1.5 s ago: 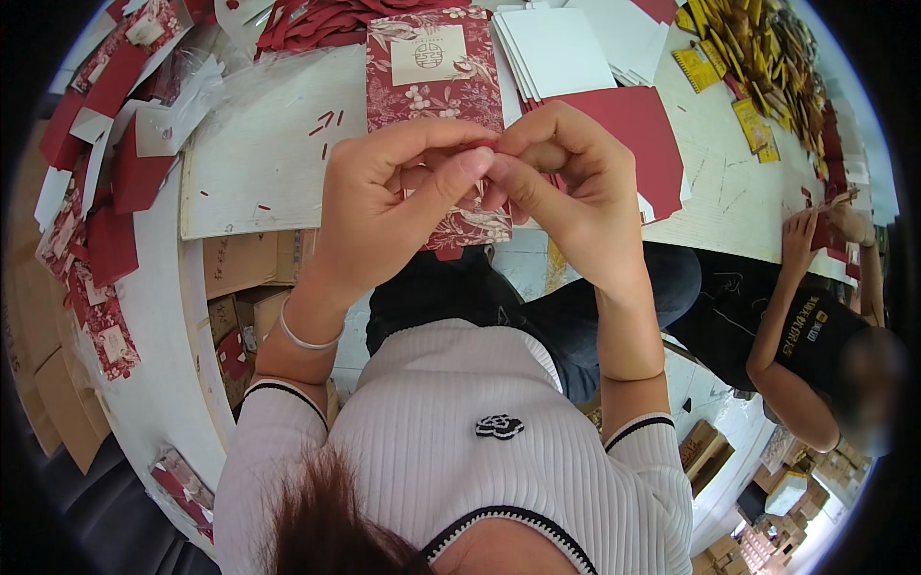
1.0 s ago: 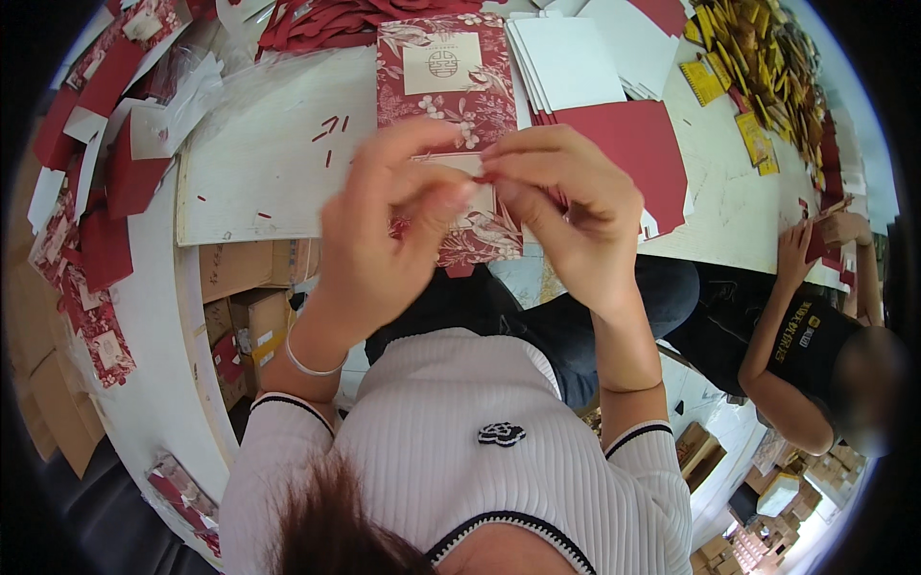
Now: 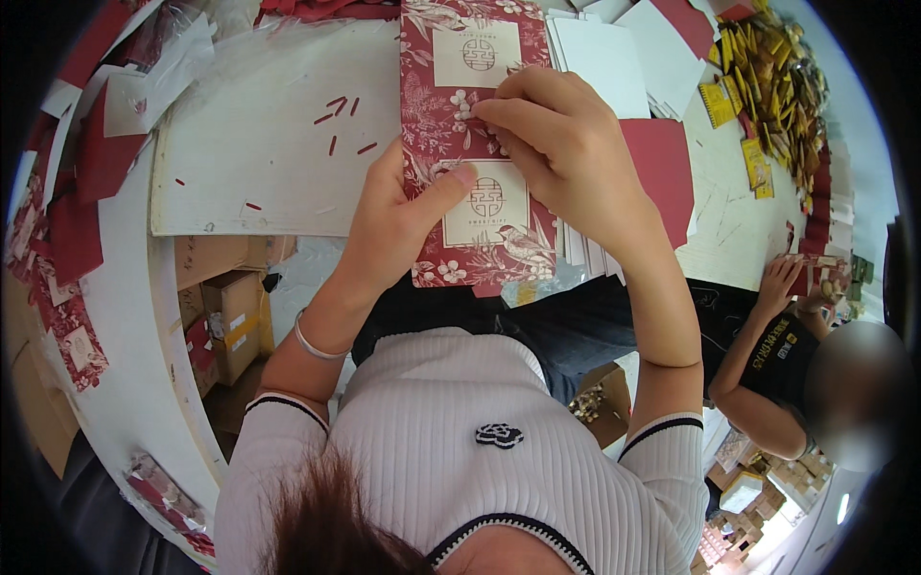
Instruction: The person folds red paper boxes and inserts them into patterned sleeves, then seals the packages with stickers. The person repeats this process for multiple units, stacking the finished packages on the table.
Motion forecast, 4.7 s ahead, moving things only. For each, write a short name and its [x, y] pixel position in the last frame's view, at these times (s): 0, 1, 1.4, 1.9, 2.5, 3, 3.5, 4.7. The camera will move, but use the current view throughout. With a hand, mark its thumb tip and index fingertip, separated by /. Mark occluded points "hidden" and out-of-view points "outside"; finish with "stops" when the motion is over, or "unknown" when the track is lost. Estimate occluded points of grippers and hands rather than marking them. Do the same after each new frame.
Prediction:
red gift box with floral flap: [472, 147] [472, 143] [468, 143] [473, 145] [465, 143] [464, 145] outside [797, 204]
red gift box with floral flap: [645, 144] [645, 144] [645, 144] [645, 144] [645, 144] [645, 144] [645, 144] [610, 163]
red ribbon strip: [472, 122] [480, 109] [480, 111] [517, 97] [512, 82] [510, 82] outside hidden
left hand: [466, 169]/[467, 143] [422, 143]/[447, 120] [434, 129]/[455, 127] [458, 126]/[482, 116] [439, 127]/[468, 126] [427, 174]/[430, 160] outside [583, 245]/[609, 186]
right hand: [506, 129]/[490, 113] [502, 114]/[497, 104] [495, 115]/[487, 107] [504, 106]/[505, 96] [509, 96]/[502, 63] [515, 83]/[500, 56] [719, 218]/[711, 3] [612, 106]/[635, 105]

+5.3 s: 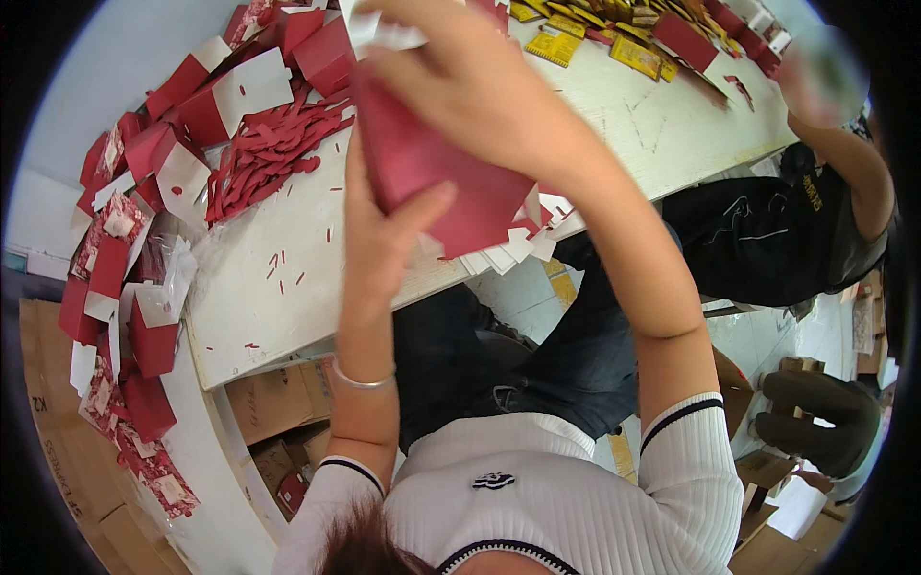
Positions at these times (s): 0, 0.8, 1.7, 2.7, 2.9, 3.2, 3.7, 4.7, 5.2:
red gift box with floral flap: [439, 172] [401, 193] [455, 227] [452, 211] [463, 208] [446, 199] [483, 199] [331, 256] [311, 247]
left hand: [441, 190]/[382, 122] [350, 214]/[363, 176] [412, 254]/[365, 164] [415, 239]/[377, 207] [424, 249]/[392, 216] [407, 245]/[385, 221] [453, 312]/[447, 286] [289, 286]/[280, 276] [315, 287]/[313, 264]
right hand: [402, 62]/[377, 35] [450, 336]/[471, 151] [511, 250]/[519, 149] [492, 242]/[499, 192] [505, 231]/[514, 191] [491, 217]/[493, 198] [544, 198]/[522, 112] [364, 262]/[337, 251] [345, 271]/[309, 242]

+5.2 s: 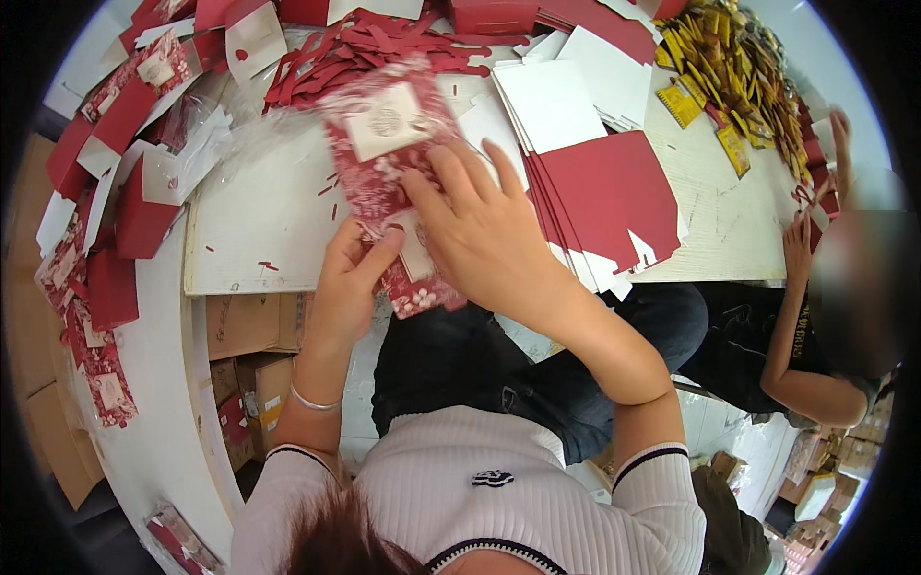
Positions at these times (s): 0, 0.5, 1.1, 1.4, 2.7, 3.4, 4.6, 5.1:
red gift box with floral flap: [391, 180] [390, 187] [378, 170] [390, 179] [390, 179] [409, 197] [408, 210] [409, 192]
red ribbon strip: hidden [480, 70] [337, 211] [511, 261] [530, 312] [425, 164] hidden hidden
left hand: [387, 228]/[391, 200] [361, 227]/[377, 205] [306, 237]/[327, 197] [380, 249]/[410, 231] [509, 312]/[508, 301] [397, 212]/[402, 198] [448, 231]/[429, 180] [549, 213]/[541, 160]
right hand: [435, 226]/[414, 178] [484, 54]/[485, 43] [436, 241]/[435, 234] [545, 279]/[537, 264] [519, 294]/[529, 259] [452, 167]/[437, 157] [386, 192]/[381, 184] [357, 132]/[346, 121]

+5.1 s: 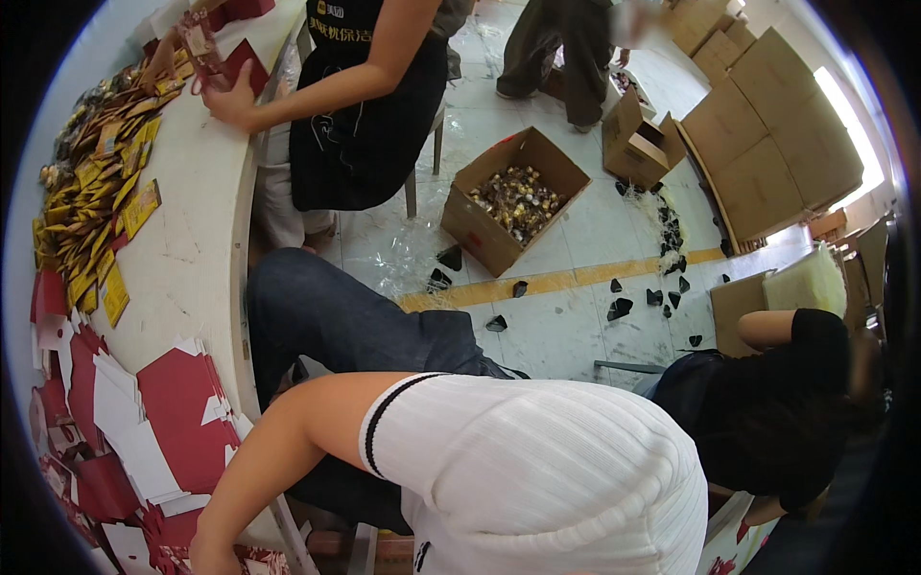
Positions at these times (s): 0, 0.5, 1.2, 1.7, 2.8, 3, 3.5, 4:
red gift box with floral flap: [252, 561] [251, 558] [250, 553] hidden outside outside [133, 224] [134, 204]
left hand: [220, 495]/[192, 487] [213, 486]/[186, 475] [207, 475]/[182, 465] [210, 488]/[187, 477] [233, 559]/[213, 551] outside/[213, 573] outside/[198, 571] [189, 487]/[150, 486]
right hand: outside outside outside outside outside outside [157, 235]/[165, 234] [173, 316]/[161, 305]

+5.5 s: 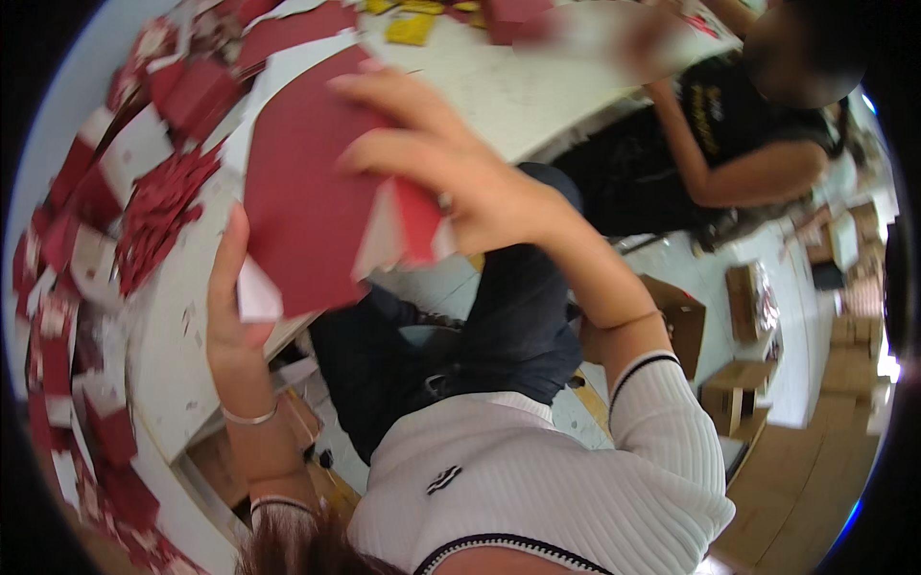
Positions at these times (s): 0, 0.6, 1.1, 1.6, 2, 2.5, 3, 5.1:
red gift box with floral flap: [324, 194] [350, 153] [285, 177] [305, 183] [313, 168] [290, 191] [282, 184] [212, 308]
left hand: [226, 242]/[269, 200] [300, 171]/[260, 110] [233, 211]/[193, 162] [239, 247]/[216, 218] [274, 241]/[239, 177] [277, 211]/[233, 175] [267, 221]/[241, 212] [242, 331]/[221, 308]
right hand: [398, 237]/[350, 166] [369, 149]/[390, 50] [307, 210]/[301, 106] [333, 185]/[312, 140] [358, 160]/[343, 118] [343, 202]/[326, 117] [349, 195]/[312, 147] [258, 312]/[222, 307]

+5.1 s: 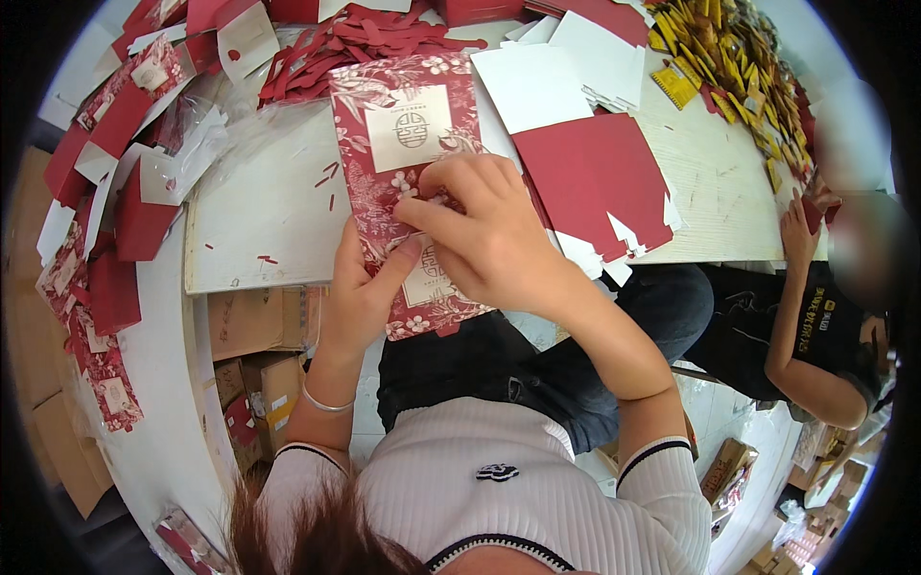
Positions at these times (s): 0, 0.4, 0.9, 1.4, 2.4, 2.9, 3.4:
red gift box with floral flap: [410, 194] [388, 192] [399, 142] [447, 148] stops
red ribbon strip: hidden hidden [445, 24] [681, 203] [621, 310] [586, 307] [535, 319]
left hand: [409, 236]/[394, 193] [374, 226]/[371, 192] [363, 201]/[361, 173] [326, 217]/[351, 230] [529, 287]/[543, 228] [483, 345]/[505, 322] [492, 293]/[508, 259]
right hand: [446, 232]/[418, 200] [448, 76]/[451, 42] [459, 42]/[461, 35] [678, 215]/[685, 208] [662, 297]/[662, 299] [675, 313]/[673, 278] [551, 329]/[558, 322]

